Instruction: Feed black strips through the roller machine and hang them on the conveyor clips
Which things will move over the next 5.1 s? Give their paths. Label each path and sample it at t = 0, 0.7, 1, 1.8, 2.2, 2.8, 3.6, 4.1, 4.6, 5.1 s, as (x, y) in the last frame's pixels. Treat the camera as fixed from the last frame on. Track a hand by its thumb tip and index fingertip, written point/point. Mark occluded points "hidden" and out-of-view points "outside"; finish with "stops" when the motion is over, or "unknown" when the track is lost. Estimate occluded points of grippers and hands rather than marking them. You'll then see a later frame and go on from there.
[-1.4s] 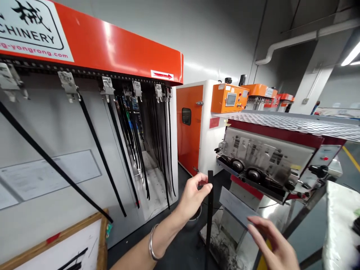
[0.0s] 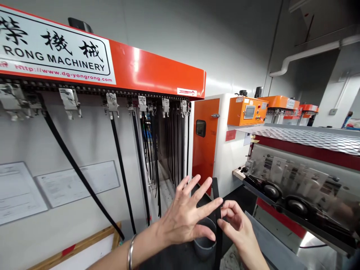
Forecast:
black strip: (219, 232) (218, 243) (234, 250) outside hidden hidden (168, 142) (169, 138) stops
left hand: (215, 246)/(221, 202) (207, 226)/(223, 189) (206, 164)/(207, 145) outside outside (153, 140)/(158, 138) (168, 102)/(169, 111) (170, 102)/(170, 111) (170, 108)/(169, 111) (168, 129)/(167, 128)
right hand: (219, 218)/(223, 211) (215, 229)/(220, 220) (235, 233)/(239, 224) outside unknown

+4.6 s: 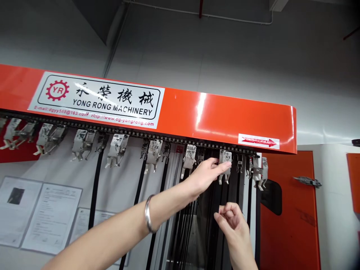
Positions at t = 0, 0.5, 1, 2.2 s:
left hand: (231, 164)/(227, 166) (220, 203)/(219, 199) (221, 202)/(222, 203) (223, 203)/(224, 205)
right hand: (218, 211)/(224, 213) (220, 212)/(225, 210) (232, 231)/(238, 204) (248, 199)/(252, 189)

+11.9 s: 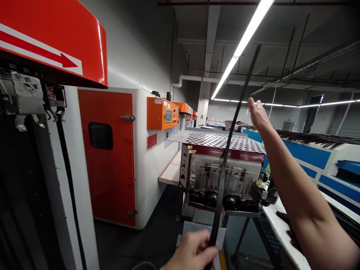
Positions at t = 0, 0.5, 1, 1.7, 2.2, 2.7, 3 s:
black strip: (224, 167) (243, 171) (234, 135) (228, 145) (229, 146) stops
left hand: (221, 237)/(221, 240) (247, 153)/(245, 156) (240, 117)/(236, 118) (234, 129)/(231, 130) (234, 131)/(232, 131) (234, 133)/(231, 133) (234, 138)/(231, 138)
right hand: (249, 106)/(249, 106) (241, 185)/(239, 188) (227, 155)/(228, 157) (226, 156)/(228, 159) (227, 157)/(229, 161) (228, 159)/(231, 163) (228, 164)/(234, 168)

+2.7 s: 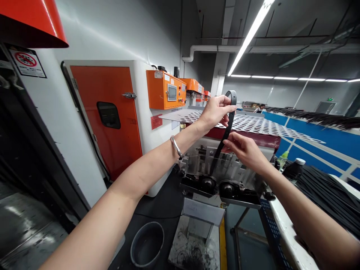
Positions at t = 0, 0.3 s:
left hand: (238, 107)/(233, 107) (237, 115)/(232, 115)

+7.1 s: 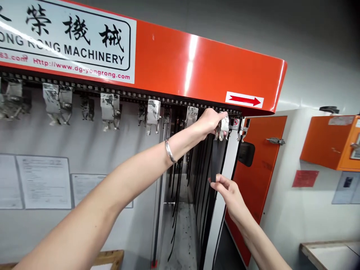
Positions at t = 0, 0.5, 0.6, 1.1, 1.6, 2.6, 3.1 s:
black strip: (213, 191) (212, 184) (212, 184) (209, 199) hidden hidden hidden
left hand: (228, 113)/(228, 124) (231, 114)/(230, 127) (230, 116)/(230, 129) (224, 144)/(218, 136) outside unknown
right hand: (212, 182)/(215, 187) (212, 173)/(215, 178) (212, 173)/(214, 178) (216, 176)/(215, 165) unknown

